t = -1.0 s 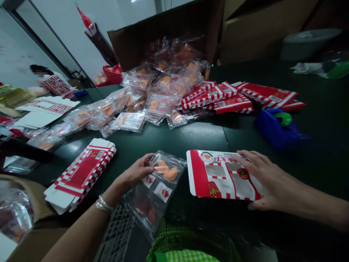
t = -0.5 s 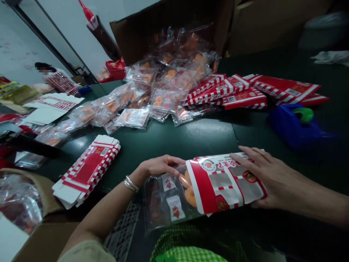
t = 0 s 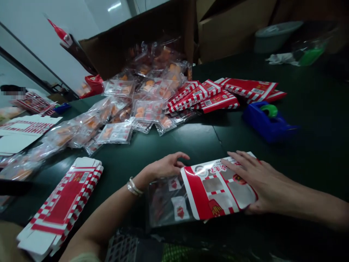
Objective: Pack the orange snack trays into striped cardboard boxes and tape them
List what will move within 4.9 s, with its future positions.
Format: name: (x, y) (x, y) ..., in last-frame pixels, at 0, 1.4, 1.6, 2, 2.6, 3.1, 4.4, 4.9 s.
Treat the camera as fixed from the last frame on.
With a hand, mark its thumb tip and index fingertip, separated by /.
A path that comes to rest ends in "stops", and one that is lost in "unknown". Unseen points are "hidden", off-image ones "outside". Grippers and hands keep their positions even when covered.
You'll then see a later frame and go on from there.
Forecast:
red striped cardboard box: (218, 188) (236, 212) (221, 230) outside outside outside outside (247, 236)
left hand: (187, 173)/(191, 160) (175, 199)/(166, 152) (191, 197)/(179, 165) (191, 217)/(197, 213) (210, 238)/(214, 247) (241, 242)/(236, 236) (232, 231)/(235, 226) unknown
right hand: (244, 201)/(222, 160) (270, 208)/(240, 177) (236, 202)/(232, 167) (254, 236)/(235, 204) (289, 256)/outside (285, 254)/(285, 249) (314, 254)/(279, 232) (282, 116)/(278, 119)

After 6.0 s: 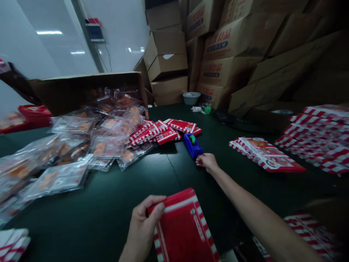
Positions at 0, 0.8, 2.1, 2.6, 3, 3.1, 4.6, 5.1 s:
red striped cardboard box: (183, 229) (195, 236) (190, 207) hidden hidden hidden (222, 153) (222, 153)
clear-wrapped orange snack tray: (59, 179) (59, 179) (59, 179) (59, 179) (59, 179) (59, 179) (94, 195) (92, 220)
red striped cardboard box: hidden hidden hidden hidden hidden hidden (161, 211) (172, 190)
left hand: (164, 200)/(166, 200) outside/(224, 261) (149, 212)/(146, 198) (134, 175)/(134, 168) (93, 153)/(89, 150) (103, 150)/(99, 147) (89, 193)/(79, 192) (67, 220)/(66, 202)
right hand: (197, 150)/(196, 152) (229, 249)/(233, 261) (212, 203)/(202, 189) unknown

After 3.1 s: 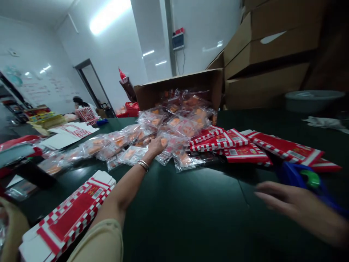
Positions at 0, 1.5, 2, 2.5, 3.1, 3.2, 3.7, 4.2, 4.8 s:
clear-wrapped orange snack tray: (134, 156) (149, 183) (145, 207) (133, 245) outside outside outside outside (160, 251)
red striped cardboard box: hidden (215, 256) (243, 243) outside outside outside outside outside outside
left hand: (162, 146)/(160, 142) (147, 178)/(141, 174) (132, 195)/(133, 177) (146, 202)/(153, 197) (158, 248)/(152, 206) (159, 250)/(156, 212) (175, 254)/(188, 242) (150, 239)/(151, 227) (160, 235)/(165, 225)
right hand: (249, 188)/(250, 187) outside/(224, 231) (268, 245)/(248, 220) outside outside/(259, 251) outside outside outside/(234, 257) outside/(238, 260)

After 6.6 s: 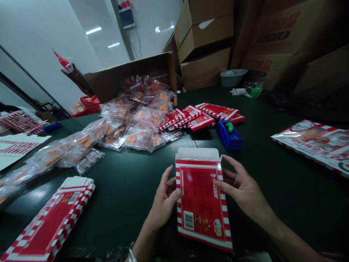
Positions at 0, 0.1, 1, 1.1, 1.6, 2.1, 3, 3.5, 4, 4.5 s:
red striped cardboard box: (202, 200) (204, 204) outside outside outside outside hidden hidden hidden (221, 208)
left hand: (182, 187)/(175, 166) (180, 187)/(173, 166) (177, 222)/(179, 229) (182, 222)/(181, 228) (178, 213)/(184, 218) (176, 221)/(182, 223) unknown
right hand: (216, 178)/(217, 158) (218, 179)/(218, 158) (220, 230)/(214, 232) (218, 232)/(219, 239) (220, 224)/(211, 219) (228, 248)/(214, 232) (231, 137)/(239, 129) (242, 130)/(241, 131) (239, 138)/(238, 139) (273, 253)/outside

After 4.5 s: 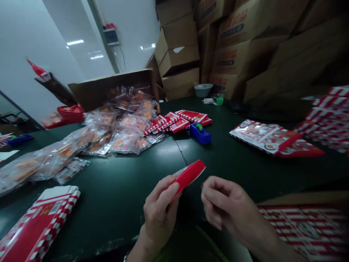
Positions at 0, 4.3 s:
red striped cardboard box: (187, 177) outside
left hand: (175, 194)/(182, 185) (268, 121)/(264, 122)
right hand: (208, 186)/(214, 199) (344, 162)/(336, 162)

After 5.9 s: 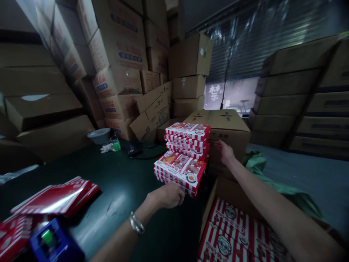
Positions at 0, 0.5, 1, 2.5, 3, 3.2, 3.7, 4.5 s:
left hand: (176, 200)/(180, 207) (183, 199)/(190, 207) unknown
right hand: (208, 145)/(210, 143) (203, 140)/(201, 140) outside unknown

